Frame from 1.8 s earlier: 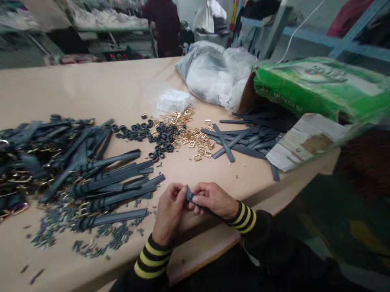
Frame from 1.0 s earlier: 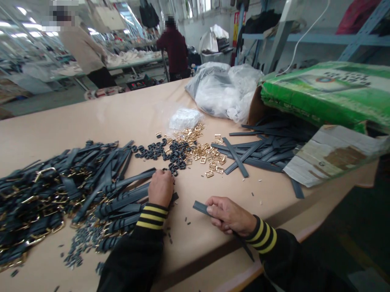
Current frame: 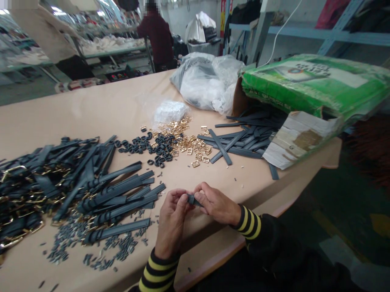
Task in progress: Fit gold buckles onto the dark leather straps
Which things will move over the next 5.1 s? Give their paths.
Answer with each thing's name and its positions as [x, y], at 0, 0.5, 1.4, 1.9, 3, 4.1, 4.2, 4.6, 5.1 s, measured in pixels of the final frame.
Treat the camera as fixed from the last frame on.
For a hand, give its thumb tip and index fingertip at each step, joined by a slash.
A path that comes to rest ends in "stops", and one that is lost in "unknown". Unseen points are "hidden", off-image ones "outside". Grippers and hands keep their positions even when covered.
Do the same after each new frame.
dark leather strap: [210, 209] [216, 197] [219, 194] [214, 202] [211, 204] [206, 205] [203, 205] stops
gold buckle: hidden hidden [193, 180] [194, 191] [196, 203] [198, 203] [197, 205] [197, 208] [195, 206]
left hand: [190, 197]/[188, 194] [191, 175]/[196, 182] [195, 178]/[193, 182] [193, 194]/[193, 193] [196, 204]/[194, 204] [197, 204]/[193, 204] [194, 203]/[192, 202] [197, 204]/[192, 204] [195, 207]/[192, 205]
right hand: [195, 194]/[195, 197] [203, 184]/[206, 187] [202, 182]/[201, 183] [194, 200]/[194, 200] [200, 204]/[196, 203] [200, 206]/[200, 201] [201, 206]/[201, 199] [198, 209]/[200, 209] [196, 209]/[198, 208]

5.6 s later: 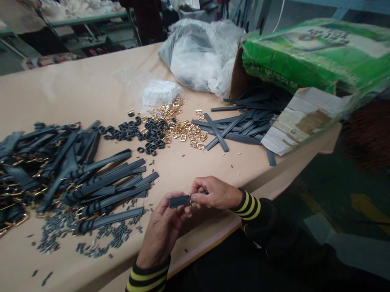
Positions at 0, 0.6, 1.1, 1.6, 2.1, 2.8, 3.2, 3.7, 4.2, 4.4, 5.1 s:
dark leather strap: [196, 198] [192, 207] [200, 200] [184, 202] [173, 181] [173, 179] [181, 183] [179, 182] [177, 181] [181, 185] [183, 204]
gold buckle: [191, 200] [185, 209] [181, 203] [166, 202] [146, 201] [151, 201] [159, 205] [165, 203] [163, 202] [161, 207] [156, 209]
small dark keeper loop: hidden hidden hidden hidden [170, 186] [170, 184] [177, 188] [176, 188] [177, 194] [177, 196] [178, 204]
small dark keeper loop: hidden hidden hidden hidden [147, 149] [172, 187] [179, 191] [178, 194] [171, 197] [171, 201] [182, 203]
left hand: [181, 203]/[182, 195] [184, 208]/[185, 210] [187, 203]/[181, 210] [177, 202]/[173, 205] [166, 194]/[168, 200] [167, 196]/[169, 198] [174, 199]/[174, 203] [179, 198]/[179, 202] [172, 201]/[175, 201] [177, 202]/[176, 204] [173, 198]/[171, 207]
right hand: [190, 200]/[193, 199] [188, 209]/[193, 206] [186, 209]/[192, 206] [188, 205]/[189, 201] [147, 154]/[157, 152] [176, 191]/[179, 189] [179, 193]/[181, 192] [183, 196]/[181, 199] [174, 200]/[175, 197] [177, 197]/[175, 201] [187, 207]/[194, 215]

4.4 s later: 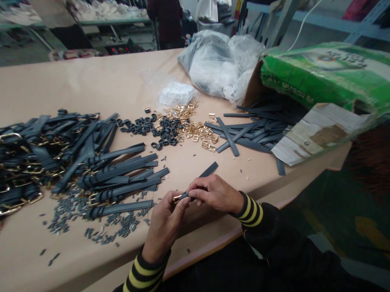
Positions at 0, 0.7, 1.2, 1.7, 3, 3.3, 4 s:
dark leather strap: [198, 181] [197, 199] [200, 202] [197, 199] [110, 167] [118, 162] [123, 161]
dark leather strap: [228, 137] [228, 137] [228, 137] [228, 137] [228, 137] [228, 136] [217, 177]
gold buckle: [177, 199] [172, 201] [179, 201] [176, 197] hidden hidden [92, 168]
small dark keeper loop: [190, 191] [190, 199] [195, 200] [190, 197] hidden hidden [102, 168]
small dark keeper loop: [186, 195] [195, 199] [198, 201] [193, 197] hidden hidden [107, 167]
left hand: [189, 198]/[186, 200] [185, 193]/[181, 203] [190, 196]/[186, 206] [187, 193]/[183, 205] [117, 166]/[117, 168] [96, 163]/[94, 163] [195, 195]/[195, 199]
right hand: [191, 193]/[188, 196] [199, 204]/[205, 212] [199, 205]/[206, 216] [193, 200]/[203, 205] [224, 141]/[230, 138] [229, 142]/[232, 141] [208, 186]/[207, 196]

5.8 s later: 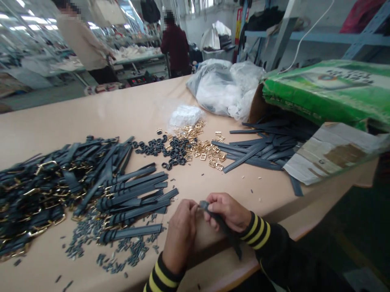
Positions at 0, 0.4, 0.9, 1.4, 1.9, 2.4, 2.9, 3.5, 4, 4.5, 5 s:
dark leather strap: [223, 225] [224, 212] [221, 209] [227, 218] [222, 220] [229, 208] [237, 196] [236, 216] [228, 218] [226, 227] [228, 226]
gold buckle: hidden hidden hidden hidden hidden hidden hidden [213, 207] [205, 209] [201, 209] [205, 215]
small dark keeper loop: hidden [172, 163] [196, 197] [210, 213] [204, 208] hidden hidden hidden hidden hidden hidden
left hand: [192, 205]/[196, 209] [172, 166]/[172, 169] [198, 195]/[196, 199] [207, 212]/[205, 216] [204, 207]/[204, 212] [209, 190]/[211, 197] [205, 155]/[204, 156] [210, 210]/[217, 207] [207, 212]/[206, 212] [199, 210]/[198, 210] [207, 213]/[206, 215]
right hand: [207, 208]/[209, 208] [209, 198]/[207, 203] [208, 198]/[209, 201] [216, 215]/[217, 217] [208, 206]/[207, 206] [215, 194]/[217, 200] [226, 178]/[226, 184] [217, 206]/[215, 210] [210, 212]/[210, 213] [216, 221]/[212, 219] [220, 223]/[215, 222]

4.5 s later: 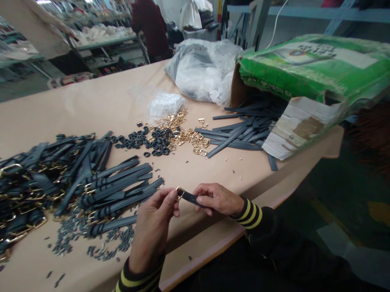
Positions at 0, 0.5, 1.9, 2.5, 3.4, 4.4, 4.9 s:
dark leather strap: [206, 205] [206, 205] [200, 199] [203, 203] [202, 213] [190, 197] [186, 193]
gold buckle: [180, 193] [184, 197] [194, 200] [194, 201] [194, 214] [174, 199] [171, 198]
left hand: [178, 194]/[179, 194] [186, 195]/[187, 197] [192, 199]/[190, 197] [194, 202]/[193, 202] [192, 212]/[192, 219] [183, 197]/[185, 205] unknown
right hand: [196, 201]/[193, 201] [199, 203]/[195, 203] [196, 202]/[198, 195] [196, 206]/[200, 205] [194, 219]/[201, 213] [183, 193]/[185, 196] [164, 154]/[162, 156]

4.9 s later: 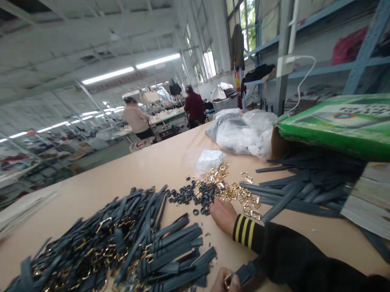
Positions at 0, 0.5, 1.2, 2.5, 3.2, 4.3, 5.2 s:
dark leather strap: [253, 277] [247, 268] [263, 269] [260, 263] outside outside outside
gold buckle: [234, 283] [229, 281] outside outside outside outside outside
small dark keeper loop: hidden [251, 265] hidden hidden outside outside outside
small dark keeper loop: hidden [238, 243] [266, 276] [258, 290] [277, 291] outside outside
right hand: [215, 212]/[212, 212] [246, 246]/[242, 245] [267, 276]/[257, 271] outside outside/[259, 287] outside outside

